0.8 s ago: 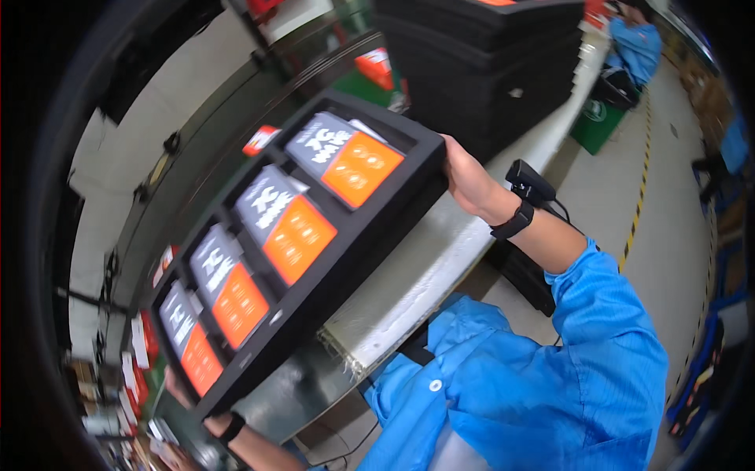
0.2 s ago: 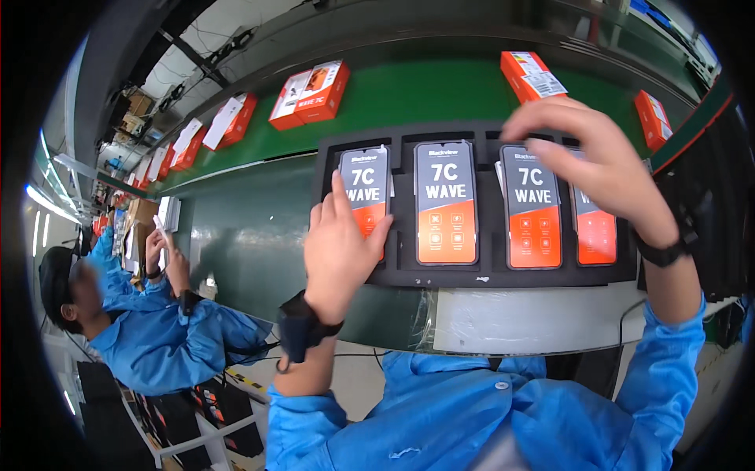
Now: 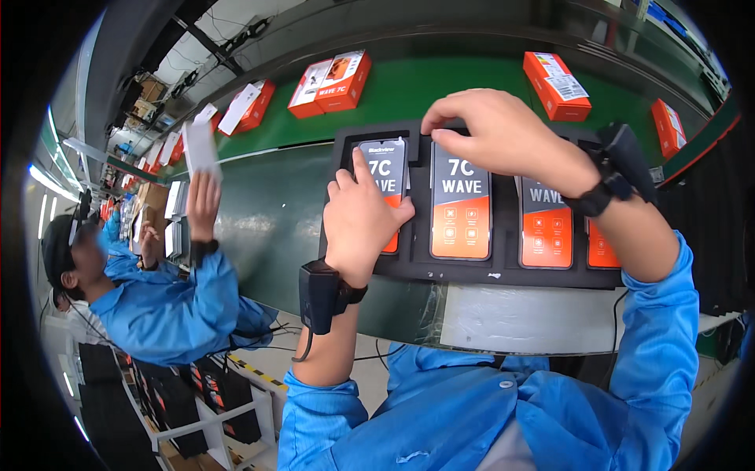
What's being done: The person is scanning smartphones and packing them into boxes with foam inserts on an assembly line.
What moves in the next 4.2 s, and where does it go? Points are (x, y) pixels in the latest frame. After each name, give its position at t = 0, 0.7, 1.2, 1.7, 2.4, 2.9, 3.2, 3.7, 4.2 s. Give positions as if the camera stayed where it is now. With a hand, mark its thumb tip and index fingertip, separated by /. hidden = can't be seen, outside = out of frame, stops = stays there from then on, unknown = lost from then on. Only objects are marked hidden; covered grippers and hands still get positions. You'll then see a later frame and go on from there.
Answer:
Wave 7C smartphone: (381, 188) (344, 189) (318, 197) (298, 200) (238, 174) (331, 59) (370, 48) (400, 42) (400, 42)
white barcode label sheet: hidden (387, 173) (365, 170) (364, 171) (363, 173) (360, 188) (343, 195) (416, 122) (504, 24)
orange phone box lid: (343, 81) (343, 81) (343, 81) (343, 81) (343, 81) (343, 81) (343, 81) (444, 43) outside
left hand: (401, 205)/(354, 152) (373, 223)/(298, 164) (377, 232)/(278, 190) (384, 223)/(282, 187) (293, 192)/(231, 165) (340, 86)/(308, 66) (372, 71)/(341, 61) (414, 69)/(396, 49) (396, 51)/(390, 22)
right hand: (446, 139)/(441, 132) (402, 182)/(407, 158) (373, 178)/(371, 150) (334, 191)/(314, 149) (387, 192)/(386, 154) (380, 191)/(373, 162) (370, 190)/(366, 181) (459, 141)/(461, 123) (515, 49)/(528, 41)

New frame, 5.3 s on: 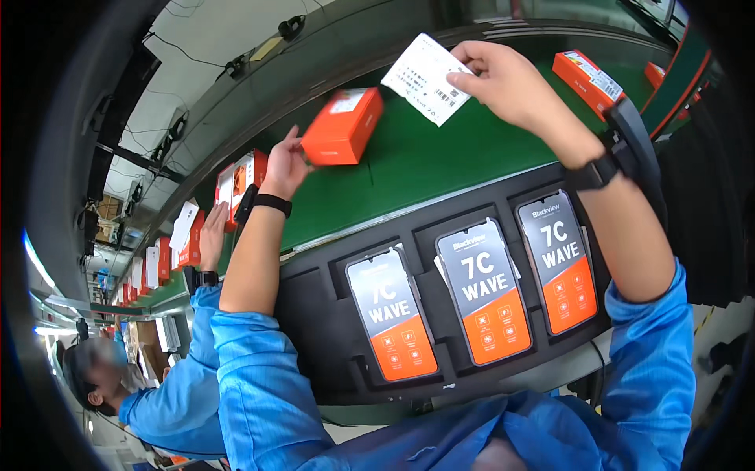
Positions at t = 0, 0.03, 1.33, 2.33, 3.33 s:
Wave 7C smartphone: (392, 314) (392, 314) (369, 342) (254, 166) (251, 174)
white barcode label sheet: (428, 79) (428, 81) (421, 125) stops
white barcode label sheet: hidden hidden (414, 277) (352, 297) (319, 311)
orange phone box lid: (343, 126) (355, 129) (417, 116) stops
orange phone box lid: (249, 180) (249, 180) (249, 180) (249, 180) (290, 113)
left hand: (301, 131)/(301, 127) (306, 132)/(304, 130) (406, 318)/(336, 273) (263, 166)/(247, 170) (321, 148)/(307, 108)
right hand: (459, 71)/(460, 65) (453, 74)/(453, 68) (420, 153)/(409, 148) (383, 318)/(364, 269) (350, 319)/(335, 288)

